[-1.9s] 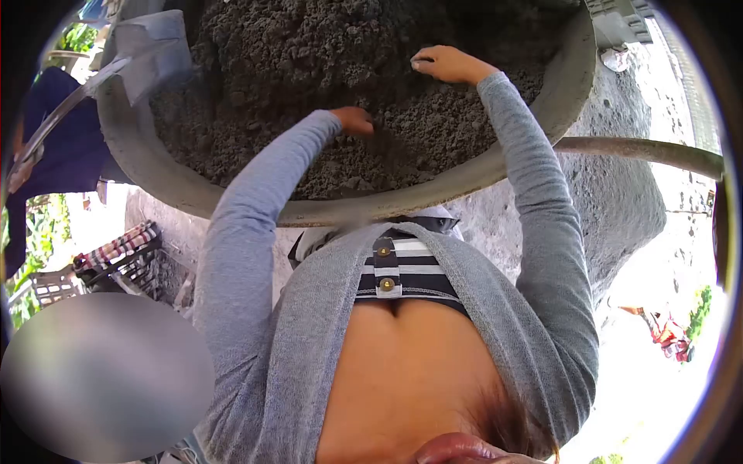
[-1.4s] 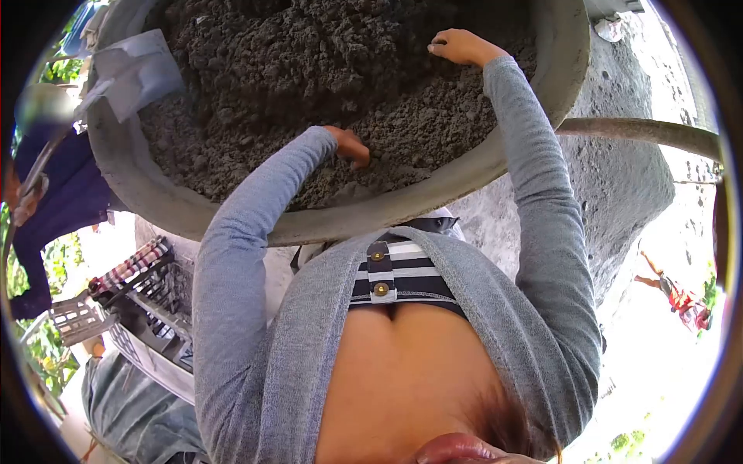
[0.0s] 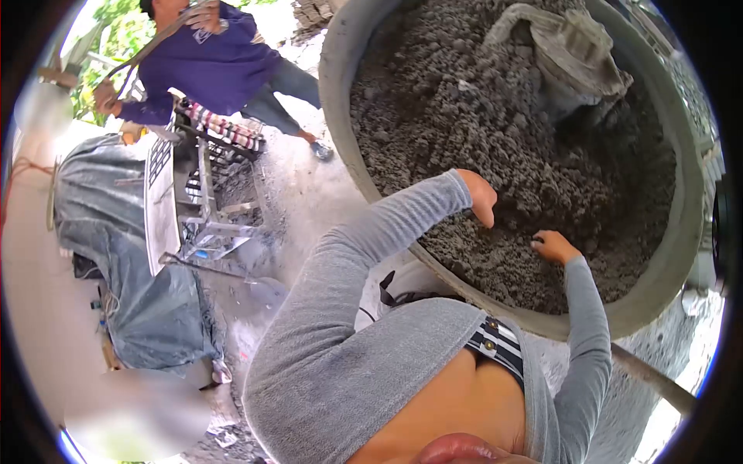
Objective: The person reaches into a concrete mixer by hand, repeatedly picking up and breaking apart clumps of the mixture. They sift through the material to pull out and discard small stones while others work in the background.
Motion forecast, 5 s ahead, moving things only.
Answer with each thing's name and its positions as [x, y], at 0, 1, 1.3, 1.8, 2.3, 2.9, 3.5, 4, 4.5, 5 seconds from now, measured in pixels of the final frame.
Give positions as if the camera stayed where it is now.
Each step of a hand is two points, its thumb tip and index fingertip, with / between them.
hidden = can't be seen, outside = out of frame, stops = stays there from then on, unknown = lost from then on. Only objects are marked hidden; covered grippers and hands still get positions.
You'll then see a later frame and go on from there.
left hand: [484, 219]/[469, 205] [498, 184]/[484, 177] [563, 265]/[550, 251] [576, 327]/[568, 305] [505, 337]/[500, 308] [456, 247]/[427, 216] [331, 188]/[333, 172] [224, 54]/[210, 47] [425, 105]/[425, 70] [515, 153]/[523, 126]
right hand: [533, 245]/[536, 237] [519, 243]/[525, 236] [492, 252]/[492, 240] [478, 232]/[475, 217] [501, 249]/[506, 232] [520, 291]/[526, 278] [473, 255]/[482, 246] [507, 253]/[514, 255] [479, 249]/[485, 240] [579, 206]/[564, 207]

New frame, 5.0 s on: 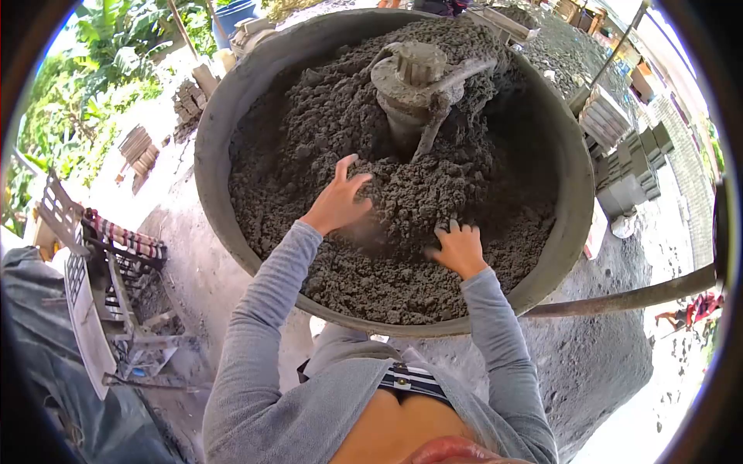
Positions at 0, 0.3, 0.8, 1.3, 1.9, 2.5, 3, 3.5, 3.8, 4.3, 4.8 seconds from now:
left hand: [369, 200]/[370, 175] [357, 187]/[354, 163] [363, 240]/[365, 230] [360, 234]/[360, 228] [355, 196]/[361, 181] [313, 169]/[320, 161] [230, 174]/[233, 157] [277, 149]/[276, 133] [311, 166]/[309, 154] [325, 201]/[326, 194] [332, 226]/[336, 220]
right hand: [439, 219]/[428, 225] [428, 244]/[435, 244] [417, 261]/[424, 260] [419, 254]/[425, 255] [428, 231]/[429, 220] [423, 196]/[428, 191] [402, 225]/[414, 201] [388, 253]/[409, 205] [412, 265]/[411, 234] [408, 245]/[403, 236] [381, 276]/[386, 263]

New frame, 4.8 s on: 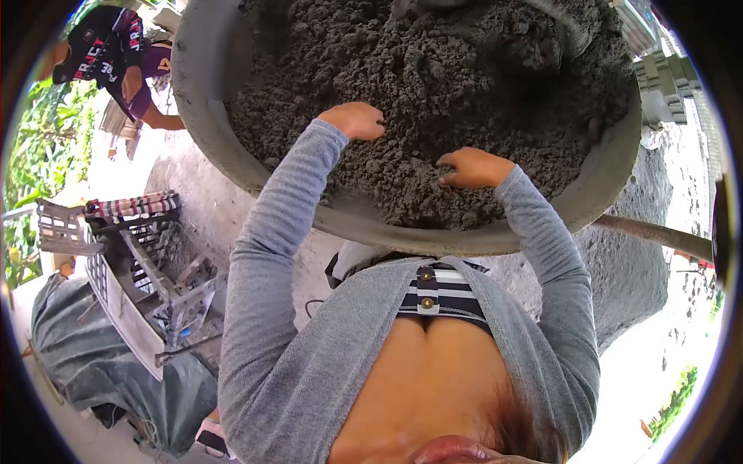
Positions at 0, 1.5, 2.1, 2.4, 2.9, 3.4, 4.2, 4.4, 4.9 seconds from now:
left hand: [376, 128]/[376, 119] [374, 124]/[371, 122] [376, 121]/[372, 120] [373, 122]/[371, 121] [388, 84]/[395, 67] [307, 47]/[305, 25] [305, 68]/[310, 38] [271, 51]/[279, 18] [127, 64]/[134, 23]
right hand: [445, 185]/[445, 167] [441, 174]/[443, 161] [439, 173]/[440, 158] [437, 174]/[439, 159] [430, 165]/[432, 153] [392, 133]/[395, 93] [427, 120]/[446, 78] [484, 95]/[508, 69] [561, 88]/[573, 79]

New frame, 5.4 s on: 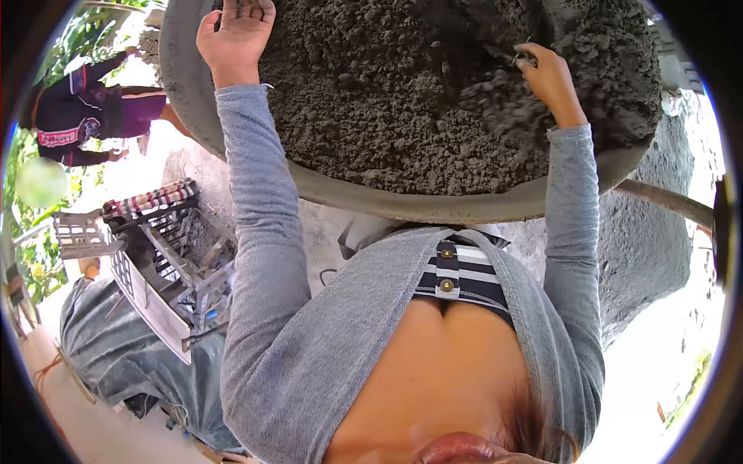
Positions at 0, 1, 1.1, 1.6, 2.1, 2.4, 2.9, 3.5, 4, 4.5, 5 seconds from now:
small gray stone: hidden hidden hidden hidden hidden hidden [218, 22] [138, 77] hidden hidden hidden
left hand: [213, 12]/outside [344, 57]/[349, 48] [345, 60]/[350, 52] [348, 63]/[353, 56] [344, 58]/[347, 50] [288, 16]/outside [222, 19]/[222, 6] [140, 84]/[140, 73] [135, 97]/[141, 89] [157, 94]/[173, 93] [173, 97]/[176, 100]
right hand: [522, 60]/[519, 46] [448, 132]/[452, 122] [448, 134]/[452, 124] [452, 125]/[459, 119] [452, 125]/[460, 119] [452, 122]/[456, 110] unknown

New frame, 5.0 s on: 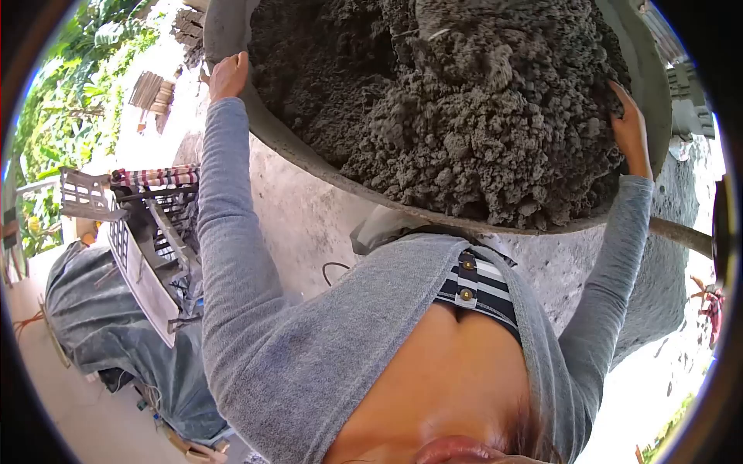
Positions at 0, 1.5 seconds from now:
left hand: [241, 53]/[240, 59] [299, 46]/[300, 62]
right hand: [614, 107]/[610, 77] [515, 102]/[505, 90]

